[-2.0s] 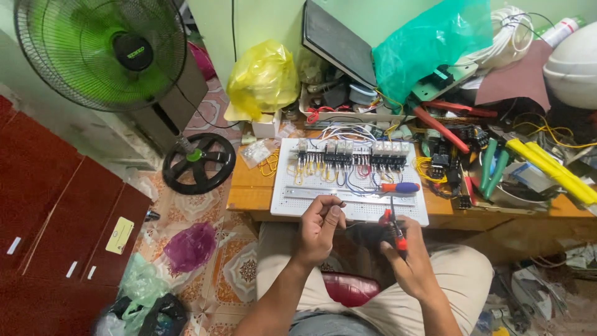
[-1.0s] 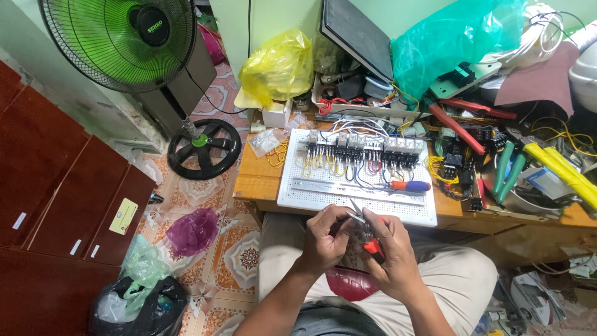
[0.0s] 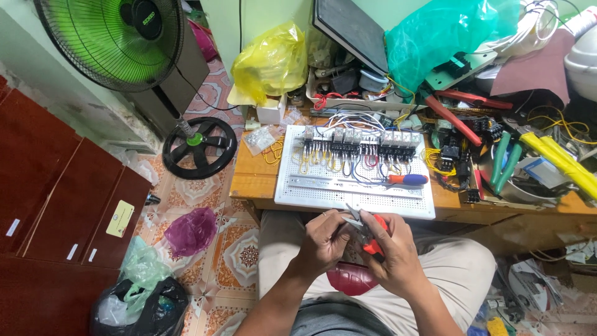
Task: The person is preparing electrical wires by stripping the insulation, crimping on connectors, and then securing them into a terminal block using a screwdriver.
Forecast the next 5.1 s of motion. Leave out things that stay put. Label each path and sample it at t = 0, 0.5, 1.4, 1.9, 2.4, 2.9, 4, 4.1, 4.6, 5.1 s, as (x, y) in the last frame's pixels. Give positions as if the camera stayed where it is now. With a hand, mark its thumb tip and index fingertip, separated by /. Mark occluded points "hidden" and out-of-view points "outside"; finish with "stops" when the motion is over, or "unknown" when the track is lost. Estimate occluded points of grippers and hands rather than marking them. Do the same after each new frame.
red-handled wire stripper pliers: (368, 233) (373, 248) (283, 183) (395, 154) (466, 138) (438, 146) stops
short black wire: (345, 221) (356, 232) (289, 260) (306, 266) (321, 273) (311, 247) (275, 259) stops
left hand: (351, 229)/(355, 224) (361, 234)/(365, 232) (290, 239)/(305, 232) (312, 242)/(318, 247) (339, 250)/(339, 243) (331, 245)/(330, 249) (288, 237)/(289, 239) stops
right hand: (362, 247)/(363, 215) (366, 267)/(364, 224) (277, 177)/(271, 188) (382, 162)/(390, 132) (435, 145)/(442, 134) (370, 119)/(372, 103) (257, 133)/(269, 143) (256, 135)/(268, 142) (260, 136)/(267, 140) (263, 131)/(262, 133)

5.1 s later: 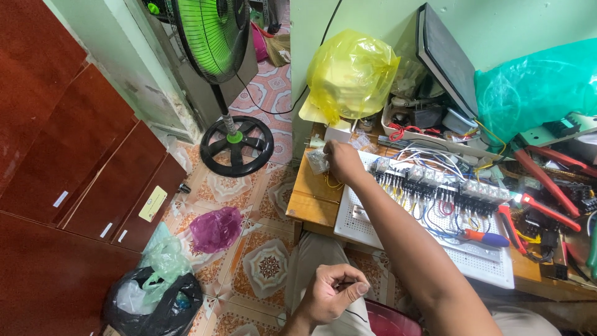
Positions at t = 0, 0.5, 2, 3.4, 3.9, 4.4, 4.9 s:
short black wire: (349, 310) (349, 309) (349, 311) (372, 250) (476, 290) (498, 316) (495, 315)
small metal crimp connector: hidden hidden hidden (403, 227) (476, 273) (503, 302) (497, 300)
left hand: (367, 286)/(366, 288) (368, 284)/(367, 285) (367, 284)/(366, 285) (379, 251)/(386, 248) (476, 282)/(485, 281) (504, 306)/(513, 308) (505, 307)/(512, 307)
right hand: (330, 153)/(328, 154) (330, 155)/(330, 159) (339, 152)/(336, 152) (408, 228)/(409, 215) (480, 276)/(491, 265) (501, 299)/(517, 291) (496, 297)/(512, 291)

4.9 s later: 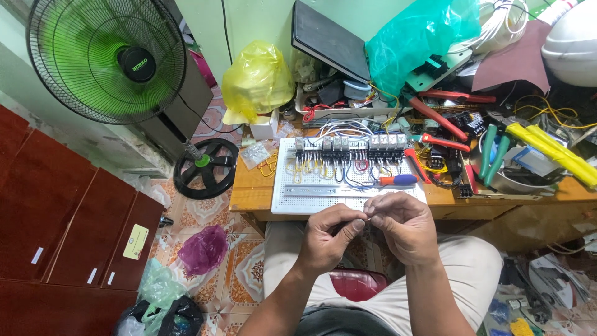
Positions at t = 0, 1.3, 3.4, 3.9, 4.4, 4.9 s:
short black wire: (364, 228) (368, 229) (361, 240) (360, 236) stops
small metal crimp connector: (368, 217) (371, 221) (362, 229) stops
left hand: (363, 218)/(369, 217) (368, 227)/(372, 222) (359, 236)/(366, 224) (357, 233)/(364, 221) stops

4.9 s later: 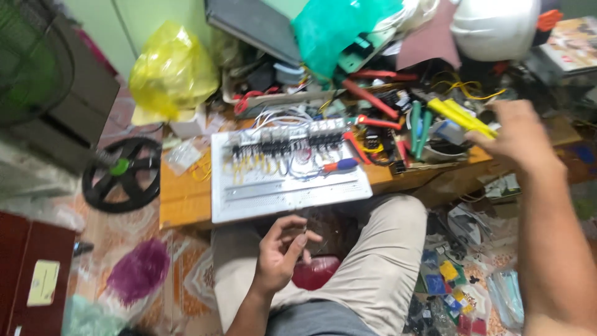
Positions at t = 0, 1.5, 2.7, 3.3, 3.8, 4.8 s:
short black wire: (306, 237) (308, 230) (295, 249) (287, 259) (300, 276) (303, 261)
yellow-handled crimping tool: (459, 116) (369, 226) (357, 228) (359, 236) (364, 246) (351, 234)
small metal crimp connector: (306, 229) (280, 219) (304, 239) hidden hidden hidden
left hand: (305, 236)/(305, 224) (279, 233)/(281, 220) (294, 250)/(301, 237) (297, 257)/(303, 241) (306, 272)/(315, 261) (299, 247)/(303, 234)
right hand: (472, 135)/(491, 106) (368, 240)/(365, 219) (376, 230)/(344, 206) (361, 232)/(354, 212) (377, 250)/(365, 234) (364, 240)/(366, 235)

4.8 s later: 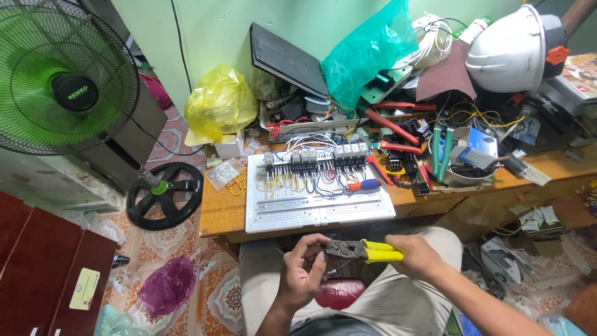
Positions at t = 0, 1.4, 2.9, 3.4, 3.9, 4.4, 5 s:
short black wire: (328, 267) (325, 256) (310, 244) (303, 219) (312, 253) (316, 235) (309, 241)
yellow-handled crimping tool: (375, 251) (374, 271) (472, 148) stops
small metal crimp connector: hidden hidden (303, 223) (308, 225) (313, 227) (319, 229) (314, 235)
left hand: (325, 254)/(329, 242) (327, 250)/(332, 234) (299, 230)/(306, 234) (312, 239)/(316, 238) (282, 229)/(289, 227) (311, 239)/(311, 227) (311, 239)/(310, 230)
right hand: (388, 261)/(390, 255) (385, 299)/(368, 284) (345, 269)/(338, 250) (321, 250)/(322, 242) (332, 271)/(333, 265) (329, 236)/(327, 223) (322, 231)/(327, 237)

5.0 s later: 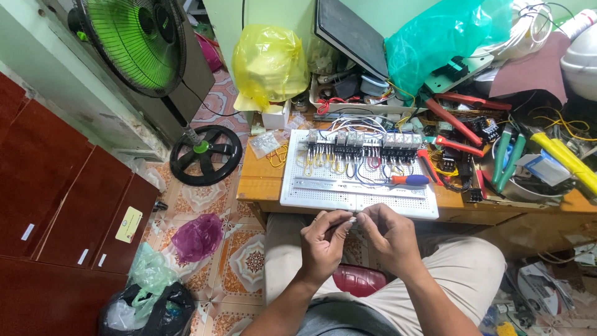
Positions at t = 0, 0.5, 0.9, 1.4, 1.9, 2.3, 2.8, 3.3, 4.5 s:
short black wire: (347, 224) (349, 221) (331, 237) (345, 225) (332, 232) (333, 231) (337, 228) (341, 219) (369, 192)
small metal crimp connector: (354, 219) (362, 213) (317, 193) (301, 185) (290, 218) (301, 207) (317, 203) hidden hidden
left hand: (350, 223)/(351, 214) (348, 222)/(353, 217) (314, 206)/(323, 209) (304, 203)/(305, 194) (362, 229)/(363, 223) (356, 227)/(357, 223) (352, 223)/(355, 225) (348, 209)/(354, 220) (371, 177)/(371, 204)
right hand: (361, 217)/(365, 224) (373, 210)/(370, 209) (344, 246)/(340, 242) (394, 229)/(392, 222) (367, 232)/(370, 222) (371, 226)/(372, 225) (367, 224)/(368, 223) (365, 214)/(362, 211) (383, 187)/(382, 191)

